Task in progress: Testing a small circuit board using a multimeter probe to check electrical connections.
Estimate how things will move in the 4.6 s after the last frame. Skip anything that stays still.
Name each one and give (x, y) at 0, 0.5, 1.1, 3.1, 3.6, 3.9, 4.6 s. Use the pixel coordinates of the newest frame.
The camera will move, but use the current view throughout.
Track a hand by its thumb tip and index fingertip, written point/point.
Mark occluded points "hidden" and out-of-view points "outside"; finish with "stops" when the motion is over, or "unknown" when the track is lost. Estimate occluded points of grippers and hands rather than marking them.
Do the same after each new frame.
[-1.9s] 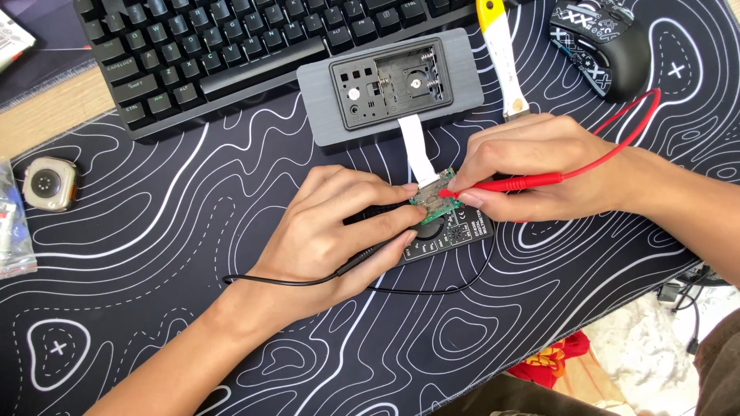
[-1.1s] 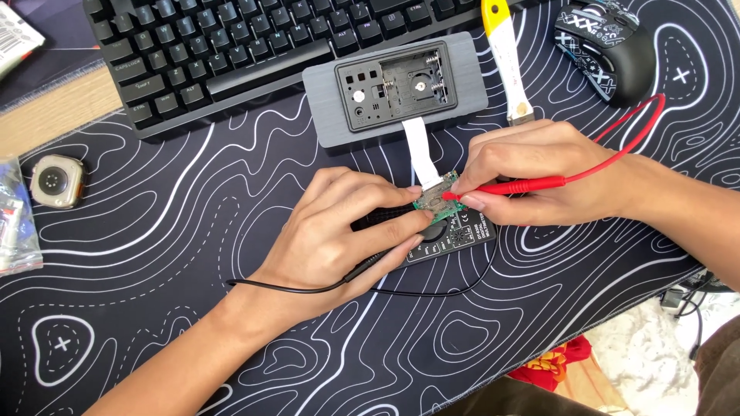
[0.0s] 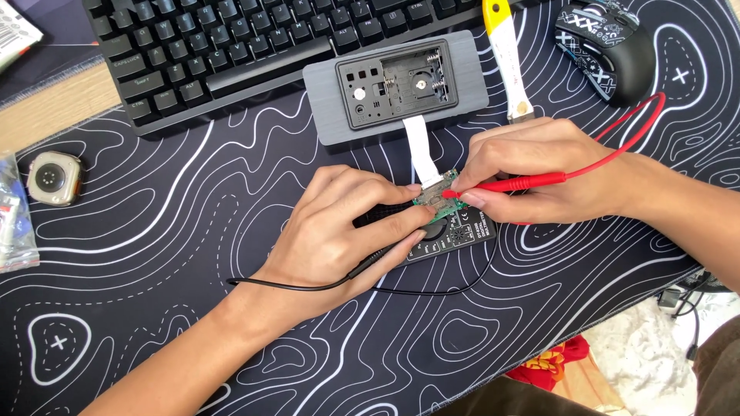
red multimeter probe: (508, 185) (507, 186) (506, 187) (634, 33) (612, 34) stops
right hand: (467, 201)/(461, 195) (468, 204)/(459, 197) (467, 205)/(460, 196) (576, 48)/outside (563, 55)/(575, 15) stops

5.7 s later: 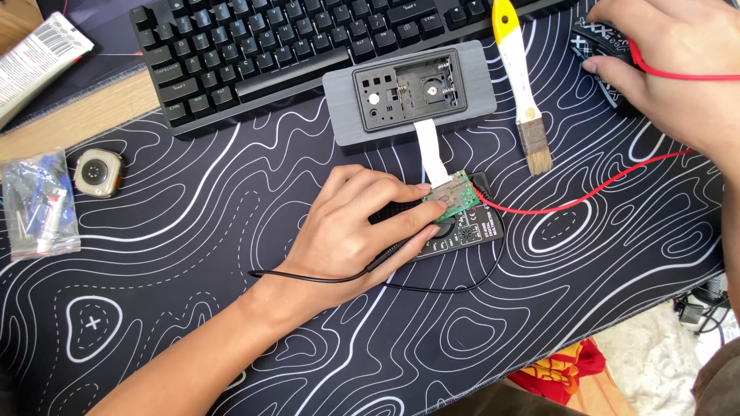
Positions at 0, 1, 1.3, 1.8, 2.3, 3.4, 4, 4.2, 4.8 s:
red multimeter probe: (635, 52) (638, 53) (638, 52) (637, 51) (544, 181) (510, 190) (518, 188) stops
black multimeter probe: (391, 251) (389, 253) (388, 253) (389, 251) (391, 254) (380, 237) (382, 243) stops
left hand: (434, 227)/(439, 209) (436, 236)/(437, 212) (441, 250)/(435, 217) (444, 247)/(438, 210) (437, 237)/(438, 214) (427, 230)/(435, 208) (429, 238)/(435, 211) (422, 235)/(435, 213) (431, 237)/(439, 209)
right hand: (585, 57)/(599, 14) (585, 60)/(607, 17) (587, 57)/(602, 10) (584, 58)/(602, 12) (513, 201)/(492, 178) (480, 214)/(463, 196) (488, 211)/(470, 193) stops

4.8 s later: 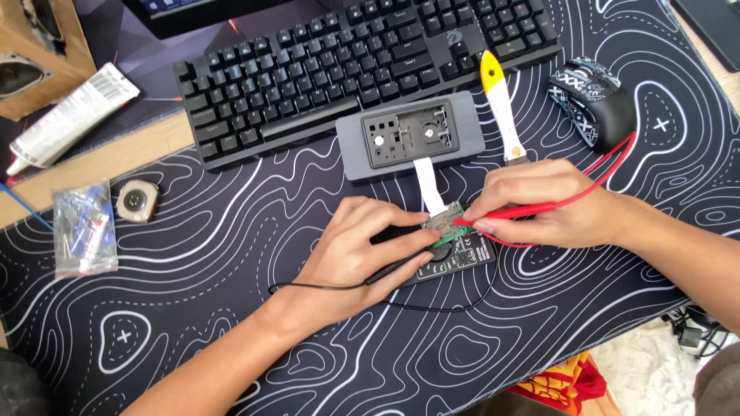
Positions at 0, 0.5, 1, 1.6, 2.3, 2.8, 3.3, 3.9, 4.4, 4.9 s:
red multimeter probe: (508, 213) (507, 215) (593, 74) (615, 62) (614, 56) (594, 72) (621, 56) (617, 58) (624, 56) (624, 53)
black patterned computer mouse: (593, 104) (593, 104) (589, 103) (599, 102) (591, 100) (578, 111) (593, 98) stops
right hand: (482, 232)/(464, 220) (481, 236)/(467, 224) (546, 113)/(547, 78) (568, 104)/(587, 59) (558, 103)/(586, 57) (548, 108)/(562, 71) (564, 101)/(598, 65) (560, 98)/(581, 54) (567, 100)/(602, 67) (565, 96)/(598, 55)

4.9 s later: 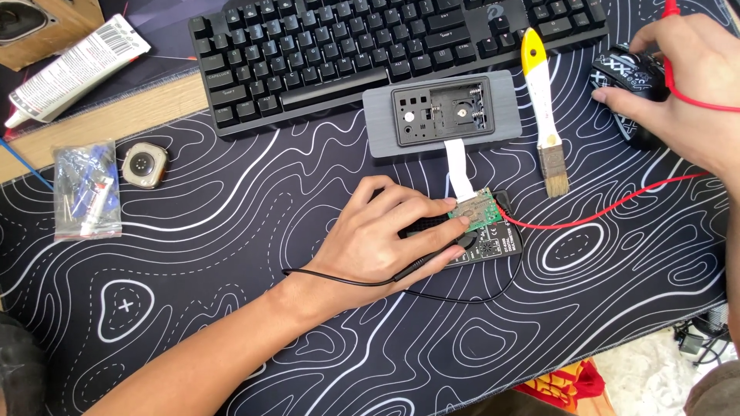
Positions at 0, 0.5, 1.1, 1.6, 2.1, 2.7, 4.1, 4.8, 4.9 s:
red multimeter probe: (669, 51) (669, 53) (663, 58) (671, 57) (638, 87) (545, 196) (563, 165) (527, 195) (526, 194)
black multimeter probe: (416, 265) (413, 261) (415, 262) (413, 260) (414, 260) (412, 263) (416, 266) (421, 247) (421, 247)
small green circuit board: (476, 211) (477, 212) (477, 210) (477, 209) (477, 210) (476, 212) (474, 212) (476, 187) (477, 187)
black multimeter: (464, 240) (464, 240) (464, 240) (464, 240) (464, 240) (464, 240) (464, 240) (469, 218) (470, 218)
left hand: (460, 246)/(463, 225) (457, 247)/(463, 226) (460, 243)/(462, 222) (458, 245)/(462, 220) (458, 245)/(463, 220) (460, 253)/(462, 224) (461, 248)/(460, 223) (463, 222)/(467, 201) (462, 222)/(467, 201)
right hand: (599, 93)/(641, 51) (602, 91)/(639, 54) (600, 91)/(623, 50) (603, 90)/(642, 52) (605, 93)/(578, 71) (518, 212)/(506, 198) (528, 191)/(525, 165) (516, 265)/(497, 196) (515, 264)/(496, 199)

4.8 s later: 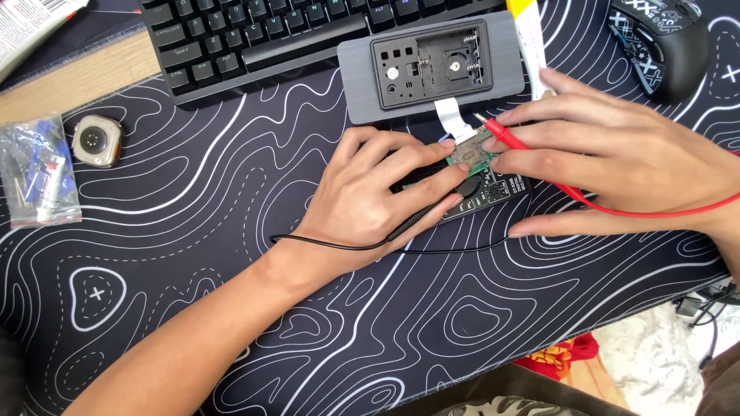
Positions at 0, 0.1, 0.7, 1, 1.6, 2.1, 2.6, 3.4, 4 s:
red multimeter probe: (532, 158) (531, 157) (544, 157) (561, 162) (569, 144) (568, 141) stops
right hand: (517, 237)/(498, 161) (517, 236)/(497, 164) (549, 199)/(500, 164) (551, 176)/(524, 150) (548, 165)/(537, 139) (541, 149)/(534, 136) (536, 150)/(527, 134) stops

